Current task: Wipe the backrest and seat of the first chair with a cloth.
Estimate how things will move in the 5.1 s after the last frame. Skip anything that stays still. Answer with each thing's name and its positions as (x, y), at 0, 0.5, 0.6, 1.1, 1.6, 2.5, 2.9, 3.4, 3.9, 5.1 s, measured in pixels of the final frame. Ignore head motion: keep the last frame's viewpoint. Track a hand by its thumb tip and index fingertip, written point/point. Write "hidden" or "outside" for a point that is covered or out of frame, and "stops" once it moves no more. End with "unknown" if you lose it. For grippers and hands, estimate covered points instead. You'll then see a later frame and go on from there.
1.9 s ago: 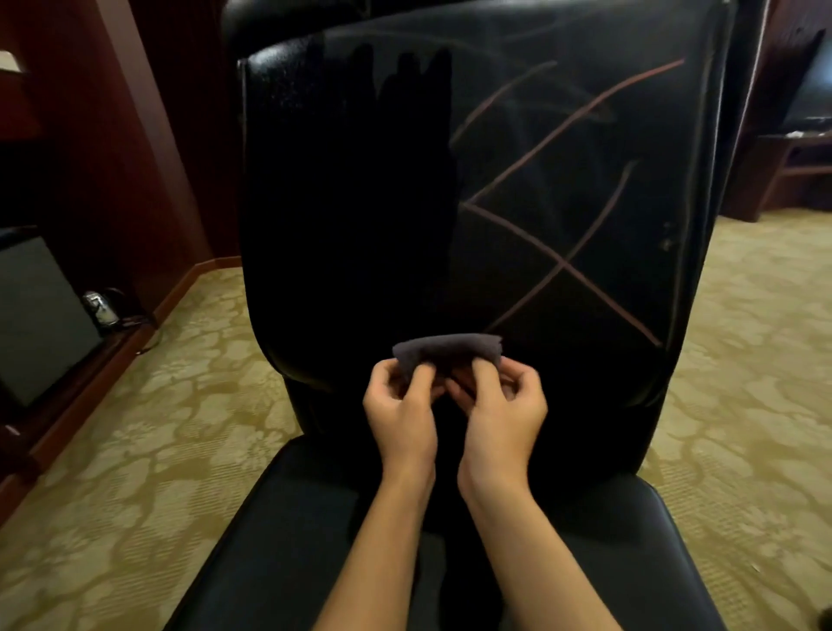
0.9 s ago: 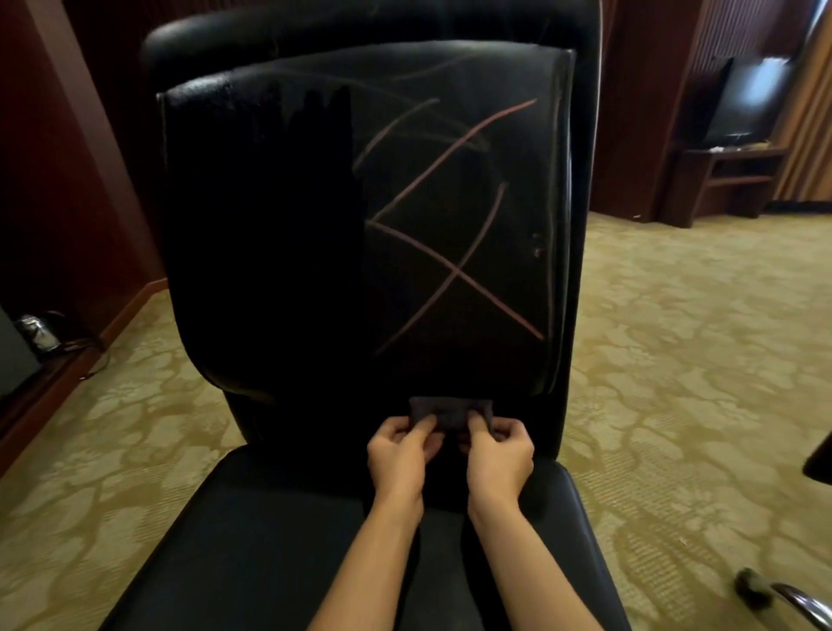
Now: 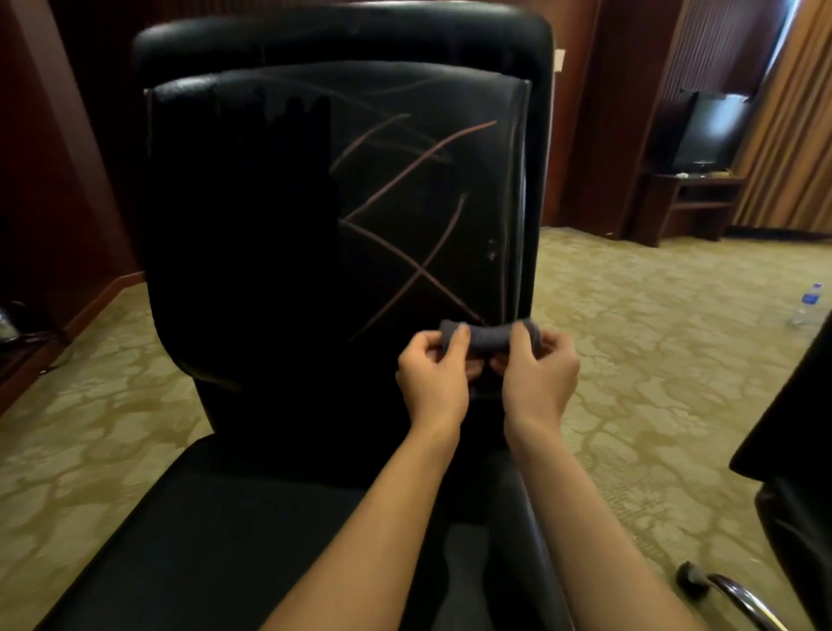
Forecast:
dark grey-purple cloth: (489, 340) (459, 382) (438, 392) (347, 325) (356, 250) (413, 263) (440, 251) (466, 290) (514, 127) (500, 205)
left hand: (459, 328)/(458, 339) (428, 384)/(428, 388) (408, 390)/(408, 397) (323, 331)/(324, 340) (325, 254)/(327, 260) (396, 274)/(390, 291) (417, 252)/(414, 278) (444, 294)/(435, 315) (486, 106)/(483, 127) (488, 201)/(486, 217)
right hand: (516, 320)/(523, 330) (480, 383)/(487, 388) (459, 389)/(465, 398) (371, 327)/(378, 332) (388, 244)/(395, 255) (426, 259)/(447, 262) (461, 236)/(477, 247) (484, 284)/(499, 293) (533, 69)/(547, 87) (511, 177)/(521, 185)

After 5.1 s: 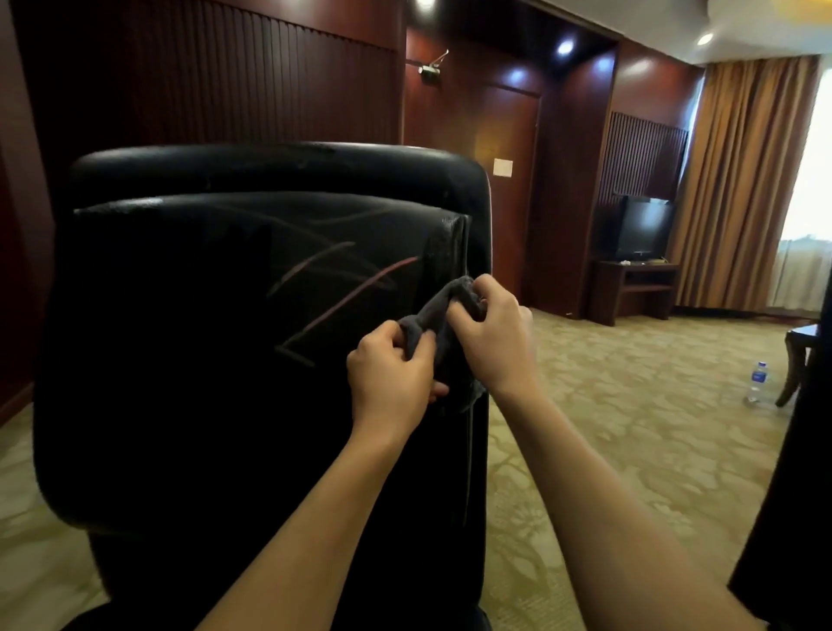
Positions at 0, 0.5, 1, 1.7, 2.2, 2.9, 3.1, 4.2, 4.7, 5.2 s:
dark grey-purple cloth: (443, 332) (440, 491) (437, 404) (437, 435) (430, 524) (409, 256) (406, 243) (396, 261) (362, 266) (340, 288)
left hand: (429, 329)/(428, 345) (419, 494)/(419, 514) (416, 409)/(412, 428) (417, 409)/(406, 446) (410, 522)/(403, 531) (375, 210)/(373, 237) (373, 197)/(365, 212) (367, 228)/(364, 235) (327, 237)/(322, 240) (317, 262)/(318, 260)
right hand: (453, 303)/(464, 311) (455, 481)/(475, 496) (457, 397)/(465, 398) (459, 391)/(470, 419) (455, 505)/(463, 521) (427, 195)/(449, 216) (417, 185)/(444, 195) (405, 215)/(415, 211) (371, 215)/(393, 220) (349, 235)/(361, 237)

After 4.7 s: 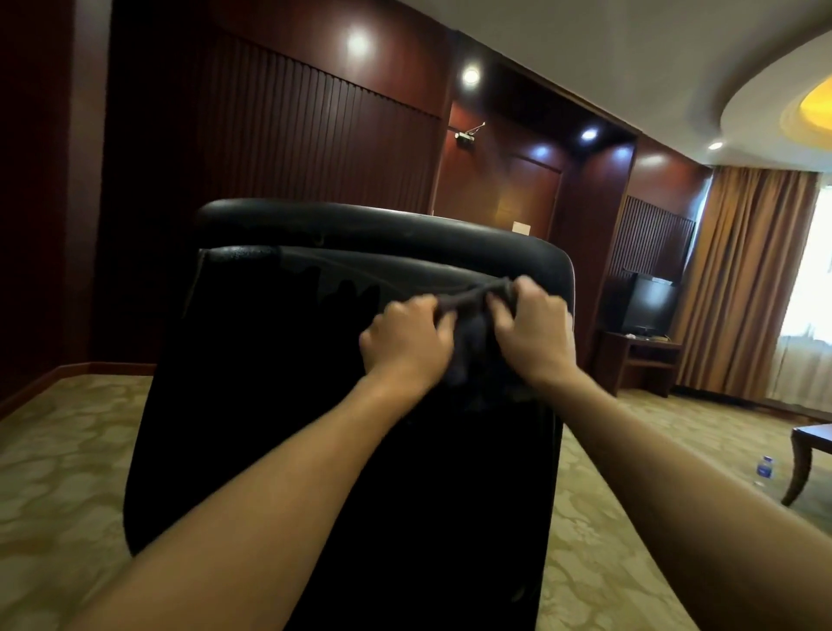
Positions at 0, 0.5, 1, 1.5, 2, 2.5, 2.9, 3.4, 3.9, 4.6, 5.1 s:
dark grey-purple cloth: (473, 338) (442, 352) (412, 411) (397, 345) (362, 427) (344, 298) (284, 331) (315, 282) (530, 328) (521, 320) (513, 257)
left hand: (451, 310)/(437, 309) (429, 327)/(423, 323) (392, 396)/(375, 397) (385, 326)/(376, 327) (345, 405)/(329, 408) (330, 273)/(321, 277) (261, 306)/(255, 317) (299, 237)/(294, 241) (527, 277)/(509, 280) (506, 269)/(486, 273) (494, 228)/(486, 234)
right hand: (489, 295)/(504, 301) (461, 307)/(466, 309) (430, 367)/(446, 369) (423, 309)/(429, 309) (383, 385)/(396, 386) (367, 264)/(373, 267) (297, 286)/(308, 285) (337, 232)/(338, 234) (558, 285)/(561, 280) (532, 272)/(536, 274) (539, 223)/(549, 230)

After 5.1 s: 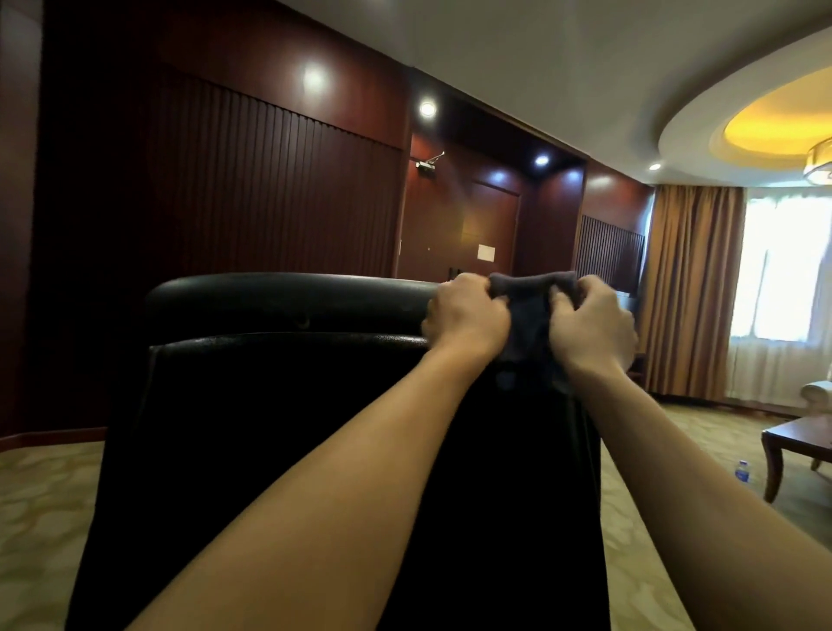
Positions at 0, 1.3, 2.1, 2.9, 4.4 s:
dark grey-purple cloth: (529, 325) (209, 298) (617, 361) (242, 314) (526, 579)
left hand: (508, 296)/(495, 300) (183, 285)/(168, 295) (598, 338)/(580, 330) (213, 298)/(206, 307) (494, 545)/(485, 593)
right hand: (556, 288)/(565, 292) (243, 283)/(240, 269) (619, 354)/(621, 345) (269, 290)/(275, 281) (563, 534)/(588, 542)

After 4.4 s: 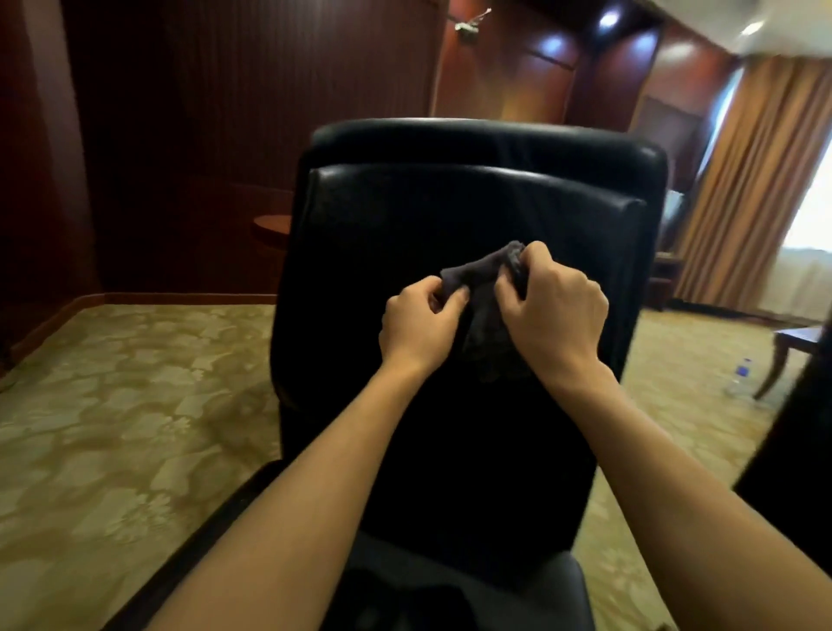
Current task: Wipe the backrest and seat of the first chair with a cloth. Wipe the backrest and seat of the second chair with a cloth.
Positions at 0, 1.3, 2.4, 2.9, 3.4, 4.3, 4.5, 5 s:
dark grey-purple cloth: (481, 299) (538, 574) outside hidden hidden outside outside outside
left hand: (464, 288)/(454, 311) (509, 545)/(508, 553) outside unknown
right hand: (506, 264)/(523, 272) (568, 533)/(584, 558) outside unknown

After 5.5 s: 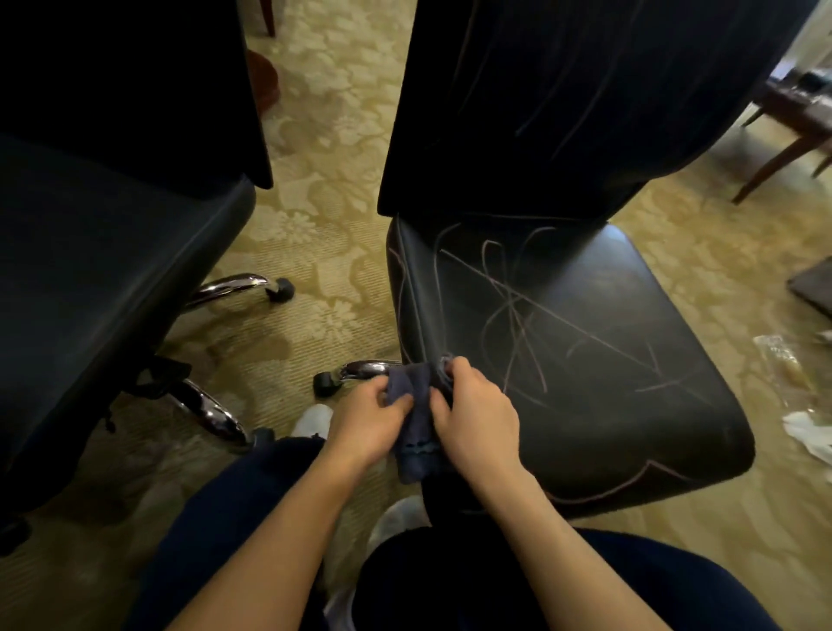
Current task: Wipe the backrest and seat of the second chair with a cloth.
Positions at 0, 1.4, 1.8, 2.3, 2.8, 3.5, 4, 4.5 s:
dark grey-purple cloth: (417, 414) (389, 312) (378, 270) (382, 276) (386, 291) (396, 334) (397, 307) (391, 328)
left hand: (415, 392)/(417, 384) (372, 289)/(378, 281) (360, 252)/(360, 242) (371, 292)/(384, 309) (383, 293)/(399, 294) (387, 339)/(395, 367) (378, 290)/(391, 309) (383, 336)/(397, 363)
right hand: (431, 384)/(443, 370) (389, 285)/(393, 276) (372, 235)/(358, 206) (385, 272)/(377, 264) (390, 283)/(395, 274) (402, 320)/(405, 313) (395, 270)/(395, 266) (399, 311)/(398, 307)

